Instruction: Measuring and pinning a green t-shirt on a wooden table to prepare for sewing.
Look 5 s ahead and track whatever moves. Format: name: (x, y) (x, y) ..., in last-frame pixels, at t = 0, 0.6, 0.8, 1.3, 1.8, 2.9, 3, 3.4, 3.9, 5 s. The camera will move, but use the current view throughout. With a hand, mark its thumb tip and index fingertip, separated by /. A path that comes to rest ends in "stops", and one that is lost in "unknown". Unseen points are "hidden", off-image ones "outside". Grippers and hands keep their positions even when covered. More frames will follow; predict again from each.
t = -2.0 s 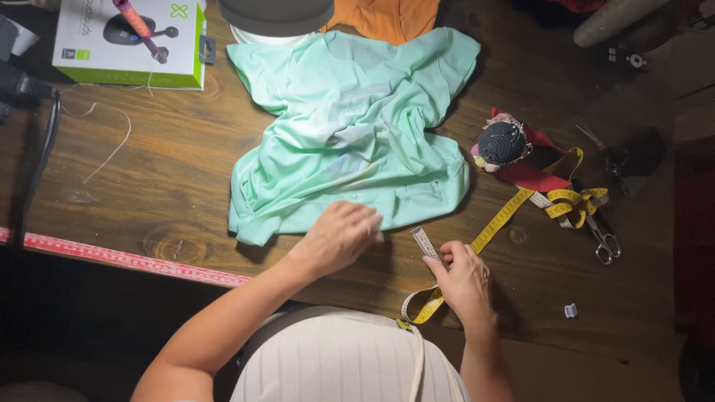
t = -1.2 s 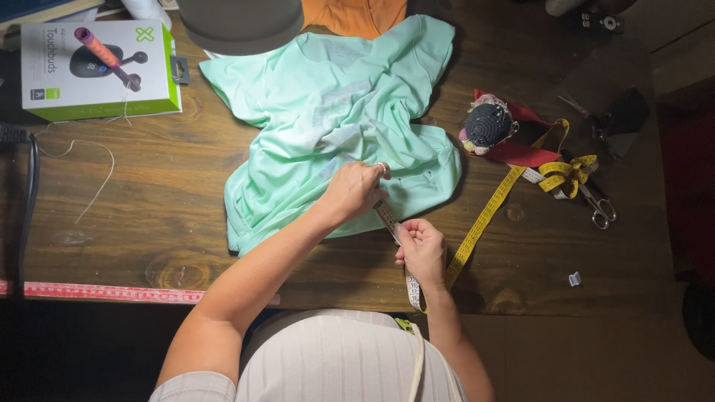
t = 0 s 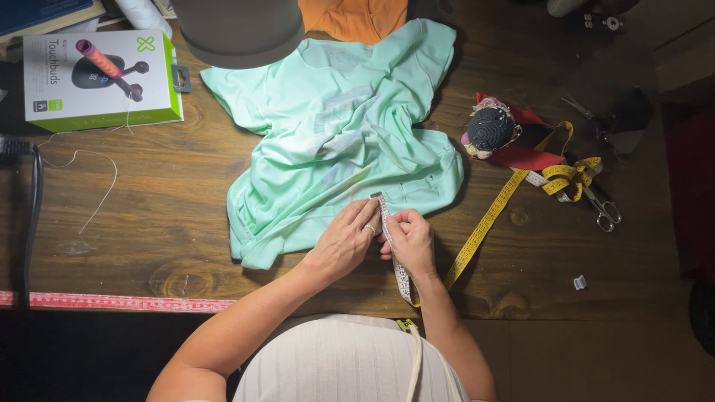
left hand: (371, 229)/(382, 207) (379, 227)/(380, 207) (378, 225)/(384, 213) (374, 228)/(375, 220) (379, 235)/(375, 231) (383, 202)/(380, 193) (377, 201)/(375, 192) (393, 200)/(387, 200) (381, 240)/(381, 228) (382, 248)/(385, 236)
right hand: (390, 218)/(390, 222) (398, 236)/(402, 238) (396, 237)/(400, 239) (435, 261)/(438, 251) (394, 233)/(394, 233) (402, 238)/(392, 234) (401, 237)/(391, 234) (401, 237)/(387, 232) (397, 240)/(387, 232) (386, 195)/(381, 193)

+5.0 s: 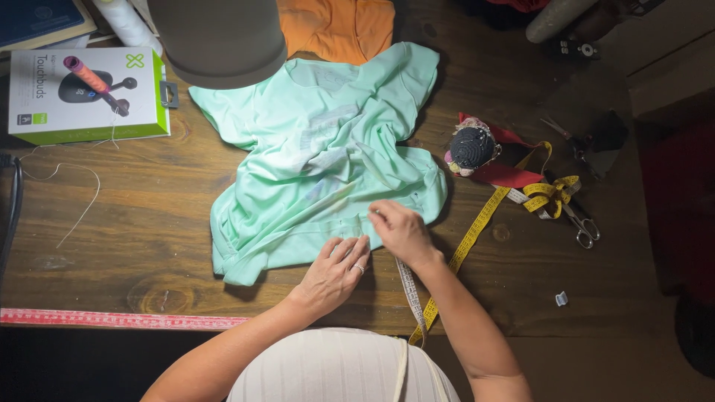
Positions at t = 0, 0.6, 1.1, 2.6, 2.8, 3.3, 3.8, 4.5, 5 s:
small sewing pin: hidden (494, 147) (486, 150) (367, 213) (367, 209) (364, 210) (366, 207) (366, 218) (364, 216)
left hand: (366, 264)/(368, 252) (364, 263)/(369, 246) (355, 262)/(370, 245) (371, 271)/(372, 239) stops
right hand: (370, 212)/(366, 209) (497, 151)/(497, 140) (493, 153)/(491, 148) (368, 212)/(371, 215) (368, 208)/(369, 211) (367, 206)/(368, 206) (367, 205)/(369, 208) (367, 213)/(376, 216) (367, 219)/(362, 209)

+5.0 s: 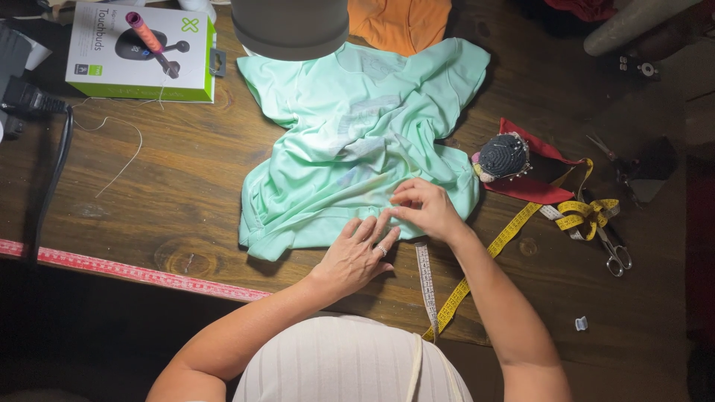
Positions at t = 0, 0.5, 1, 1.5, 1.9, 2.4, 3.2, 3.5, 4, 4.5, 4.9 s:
left hand: (391, 269)/(398, 230) (387, 276)/(395, 237) (303, 246)/(293, 215) (284, 226)/(291, 222) (275, 289)/(259, 243) (343, 231)/(354, 194) (326, 266)/(307, 255) (315, 256)/(317, 217) (331, 254)/(322, 230) (346, 235)/(340, 234) (344, 245)/(337, 234)
right hand: (393, 212)/(390, 201) (399, 225)/(397, 208) (393, 250)/(401, 207) (382, 261)/(395, 213) (403, 279)/(410, 229) (382, 267)/(396, 222) (370, 237)/(369, 232) (369, 242)/(371, 229) (424, 247)/(425, 237) (439, 289)/(446, 284) (437, 295)/(447, 288)

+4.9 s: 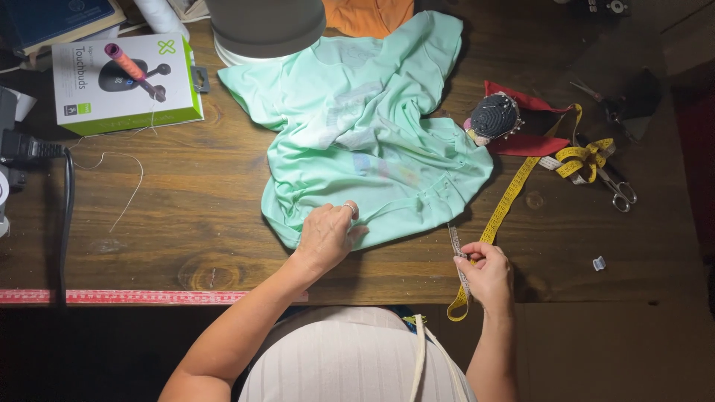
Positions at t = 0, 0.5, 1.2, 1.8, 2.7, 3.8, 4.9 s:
left hand: (360, 229)/(351, 220) (341, 233)/(335, 234) (335, 242)/(325, 243) (325, 243)/(338, 249) (338, 232)/(337, 233) (386, 260)/(374, 211) (361, 216)/(353, 212)
right hand: (458, 261)/(465, 252) (422, 216)/(418, 207) (389, 217)/(387, 220) (394, 220)/(396, 228) (384, 222)/(381, 216) (397, 213)/(398, 208) (404, 232)/(413, 228)

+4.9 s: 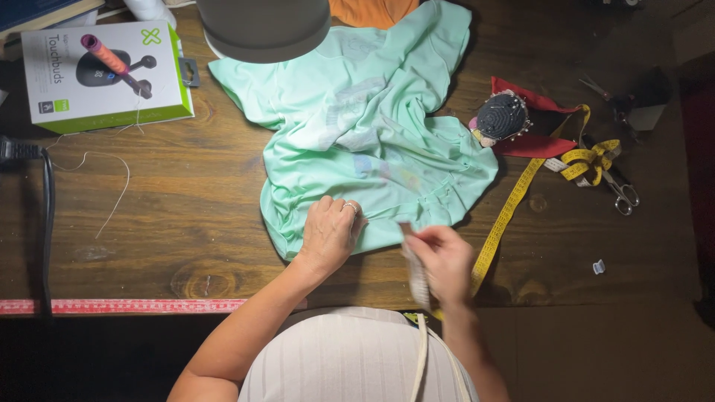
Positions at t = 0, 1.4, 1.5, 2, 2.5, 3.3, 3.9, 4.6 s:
left hand: (362, 221)/(353, 217) (378, 217)/(368, 213) (377, 217)/(368, 213) (377, 217)/(367, 211) (384, 267)/(389, 237) (392, 295)/(394, 242) (397, 299)/(397, 243) (407, 297)/(394, 236)
right hand: (406, 239)/(415, 234) (389, 229)/(388, 224) (393, 235)/(392, 225) (397, 256)/(402, 254) (431, 272)/(435, 265) (525, 131)/(521, 128) (510, 121)/(516, 108) (503, 119)/(515, 113)

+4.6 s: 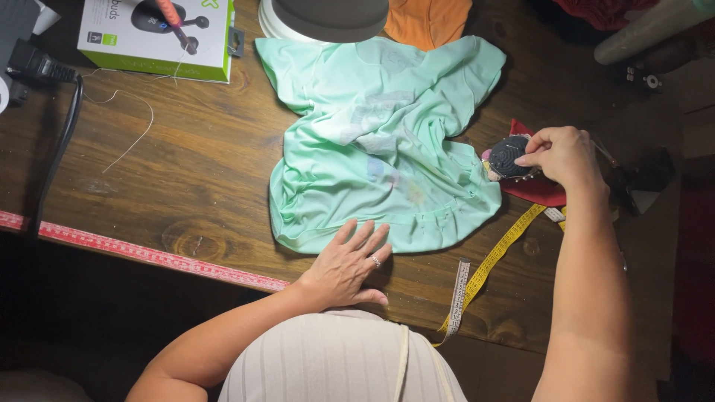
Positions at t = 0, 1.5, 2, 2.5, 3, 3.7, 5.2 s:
small sewing pin: (518, 157) (378, 215) (376, 212) (375, 214) (376, 221) (379, 222) hidden
left hand: (388, 305)/(390, 243) (386, 300)/(398, 242) (386, 301)/(397, 242) (385, 301)/(396, 243) (371, 237)/(366, 234) (363, 250)/(368, 225) (282, 207)/(273, 200)
right hand: (516, 159)/(529, 156) (380, 214)/(384, 210) (381, 213)/(385, 208) (379, 218)/(382, 212) (377, 222)/(381, 213) (387, 222)/(388, 218) (354, 224)/(354, 224)

